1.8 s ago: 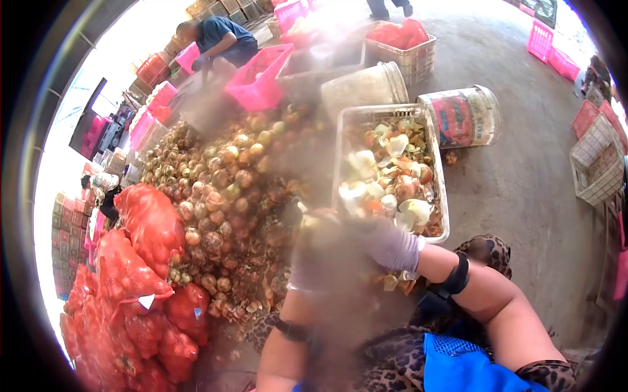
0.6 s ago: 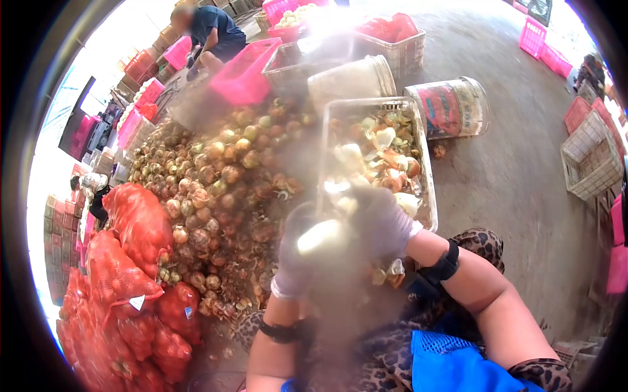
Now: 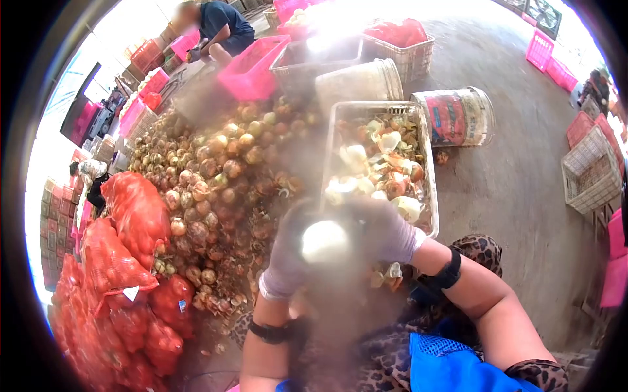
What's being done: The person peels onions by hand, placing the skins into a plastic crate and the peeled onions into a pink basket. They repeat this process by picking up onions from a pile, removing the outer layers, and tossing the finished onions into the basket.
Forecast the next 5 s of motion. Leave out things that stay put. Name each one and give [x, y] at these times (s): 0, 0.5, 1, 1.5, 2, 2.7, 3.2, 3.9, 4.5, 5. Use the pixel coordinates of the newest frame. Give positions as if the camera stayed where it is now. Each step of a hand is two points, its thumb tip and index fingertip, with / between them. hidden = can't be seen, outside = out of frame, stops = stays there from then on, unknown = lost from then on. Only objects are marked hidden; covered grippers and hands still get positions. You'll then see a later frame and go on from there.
onion: [325, 242] [320, 211] [349, 190] [340, 198] [323, 203] [339, 250] outside hidden hidden hidden
onion: hidden hidden hidden hidden hidden hidden hidden hidden [259, 221] [297, 215]
small paring knife: hidden hidden [367, 168] [371, 172] [371, 161] hidden hidden [333, 196] [333, 189] [366, 163]
left hand: [336, 269]/[309, 202] [304, 216]/[325, 200] [348, 204]/[338, 179] [373, 224]/[365, 194] [326, 205]/[342, 182] [352, 256]/[334, 228] outside [223, 304]/[213, 300] [252, 219]/[257, 218] [281, 192]/[297, 194]
right hand: [347, 228]/[338, 214] [363, 207]/[357, 195] [360, 204]/[357, 190] [363, 205]/[357, 193] [370, 192]/[366, 176] [356, 244]/[343, 239] [355, 209]/[348, 202] [343, 211]/[336, 199] [338, 204]/[335, 193] [323, 214]/[315, 193]

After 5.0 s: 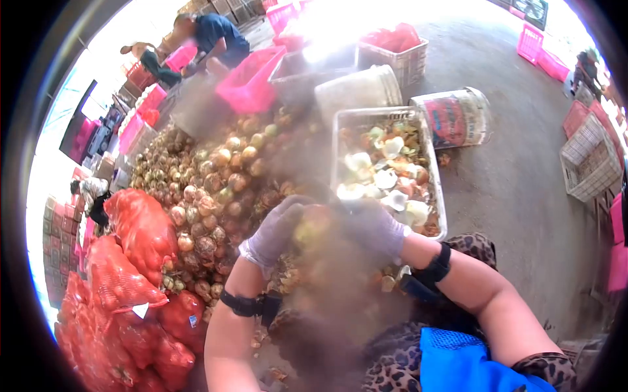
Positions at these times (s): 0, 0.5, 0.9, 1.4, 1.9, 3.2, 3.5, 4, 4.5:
onion: [313, 224] [355, 217] [321, 207] [322, 207] [322, 225] [346, 221] [348, 214] [351, 201] [360, 211]
small paring knife: [375, 170] [411, 139] [351, 220] [348, 222] [345, 230] [400, 146] [369, 206] hidden hidden
left hand: [297, 203]/[310, 204] [364, 229]/[346, 193] [305, 203]/[315, 177] [329, 215]/[311, 178] [303, 215]/[325, 196] [314, 207]/[348, 197] [320, 206]/[340, 183] [353, 200]/[352, 187] [378, 229]/[359, 195]
right hand: [340, 222]/[329, 202] [384, 178]/[383, 174] [367, 234]/[367, 229] [368, 239]/[370, 233] [367, 234]/[373, 225] [374, 194]/[375, 187] [375, 217]/[368, 195] [383, 214]/[383, 195] [386, 218]/[379, 185]

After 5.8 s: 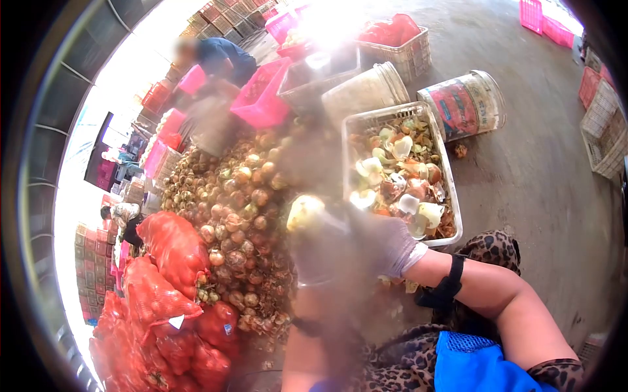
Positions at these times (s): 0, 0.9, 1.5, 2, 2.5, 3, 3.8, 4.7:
onion: [307, 215] [353, 221] [369, 206] [387, 201] [404, 220] [357, 225] outside hidden
left hand: [307, 223]/[311, 204] [369, 239]/[347, 194] [381, 208]/[354, 192] [394, 218]/[377, 191] [393, 223]/[390, 192] [337, 213]/[363, 200] outside [300, 292]/[292, 290]
right hand: [349, 239]/[342, 206] [369, 212]/[370, 212] [374, 205]/[382, 190] [394, 201]/[394, 188] [409, 209]/[403, 204] [391, 203]/[389, 189] [371, 247]/[370, 239] [380, 230]/[373, 220]

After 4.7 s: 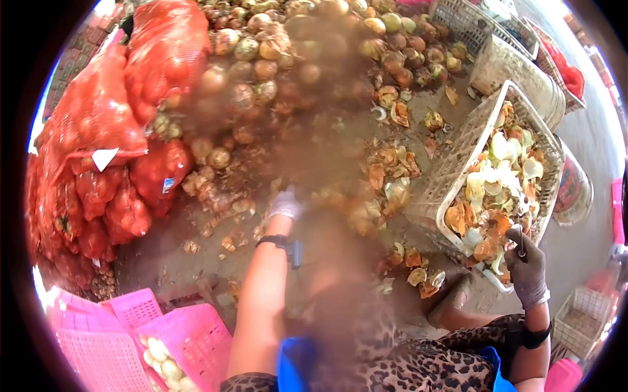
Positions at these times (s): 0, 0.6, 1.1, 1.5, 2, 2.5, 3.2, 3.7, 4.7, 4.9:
onion: hidden [457, 287] [572, 305] [579, 298] [565, 307] [552, 308] [528, 309] [542, 304] [568, 297] [564, 277]
small paring knife: hidden [527, 270] [560, 304] [542, 298] [520, 280] [517, 277] [523, 299] [577, 242] [590, 251] hidden
left hand: [303, 201]/[290, 188] [506, 252]/[468, 240] [569, 339]/[579, 251] [582, 334]/[585, 231] [567, 339]/[577, 240] [559, 328]/[564, 255] [545, 329]/[535, 260] [549, 327]/[545, 264] [593, 283]/[576, 265] [582, 265]/[566, 254]
right hand: [510, 256]/[510, 236] [504, 326]/[517, 270] [552, 320]/[557, 298] [527, 330]/[529, 317] [514, 312]/[523, 293] [517, 304]/[525, 289] [508, 331]/[511, 309] [548, 285]/[550, 272] [561, 281]/[562, 273] [570, 260]/[572, 244]

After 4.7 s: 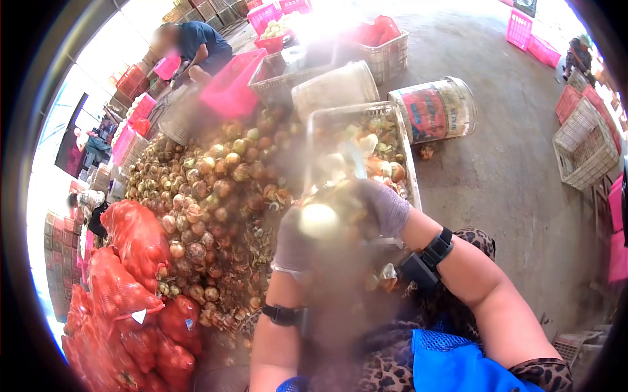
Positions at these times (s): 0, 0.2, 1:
onion: [319, 220] [323, 211] [347, 183]
left hand: [297, 202]/[322, 196] [295, 201]/[323, 196] [341, 201]/[336, 178]
right hand: [344, 209]/[337, 206] [354, 187]/[357, 174] [356, 193]/[356, 161]

